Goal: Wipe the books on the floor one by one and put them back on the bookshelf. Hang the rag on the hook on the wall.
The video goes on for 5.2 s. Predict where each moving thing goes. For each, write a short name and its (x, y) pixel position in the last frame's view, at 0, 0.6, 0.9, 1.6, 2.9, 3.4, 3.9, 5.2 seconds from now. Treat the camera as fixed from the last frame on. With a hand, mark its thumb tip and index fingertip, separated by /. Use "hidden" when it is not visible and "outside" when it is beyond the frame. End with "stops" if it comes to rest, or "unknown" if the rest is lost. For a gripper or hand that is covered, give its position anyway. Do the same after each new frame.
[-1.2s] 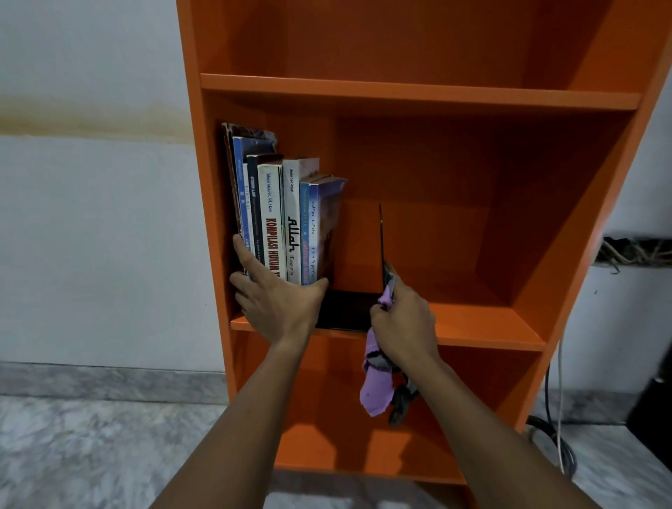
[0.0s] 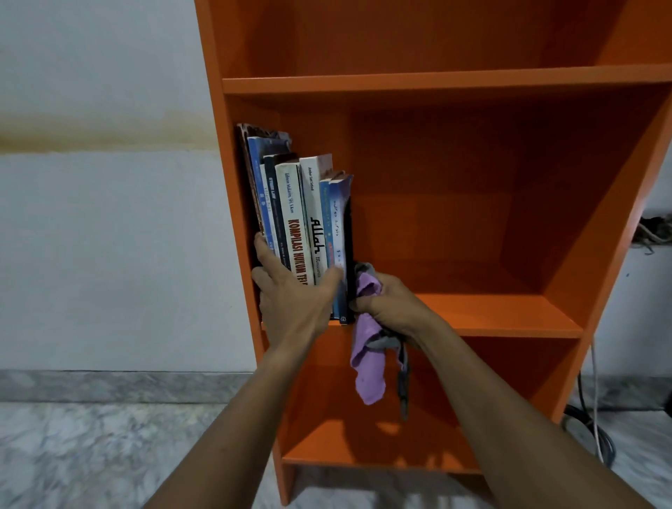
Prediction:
purple and grey rag: (373, 341) (358, 342) (355, 344) (356, 340) (313, 311) (160, 300) outside outside
black metal bookend: (350, 271) (340, 271) (335, 271) (336, 267) hidden hidden (180, 68) hidden
left hand: (335, 262)/(256, 232) (294, 277)/(256, 248) (292, 276)/(256, 250) (290, 277)/(271, 271) (285, 304)/(308, 288) (114, 276)/(112, 281) outside outside
right hand: (353, 309)/(353, 302) (327, 295)/(333, 299) (326, 294)/(354, 302) (328, 295)/(342, 307) (321, 237)/(294, 213) (202, 241)/(191, 238) (108, 47)/(104, 37) outside

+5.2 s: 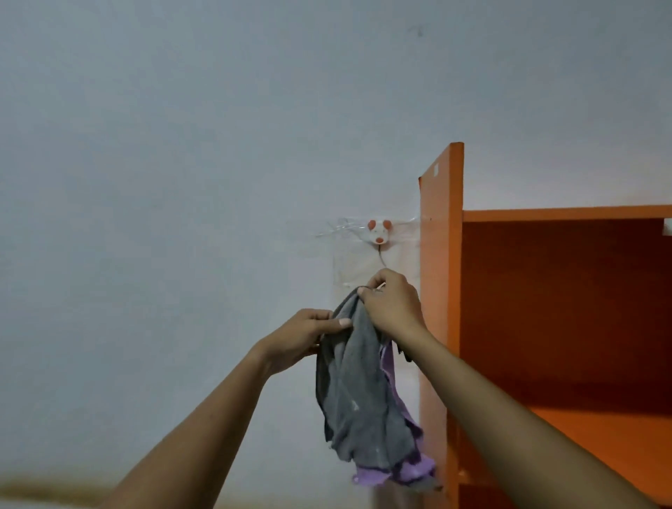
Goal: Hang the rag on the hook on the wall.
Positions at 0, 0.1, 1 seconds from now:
purple and grey rag: (365, 394) (350, 363) (376, 307)
left hand: (350, 322)/(348, 335) (342, 299)/(337, 315) (361, 308)/(367, 314)
right hand: (364, 283)/(366, 288) (376, 269)/(379, 275) (392, 313)/(383, 321)

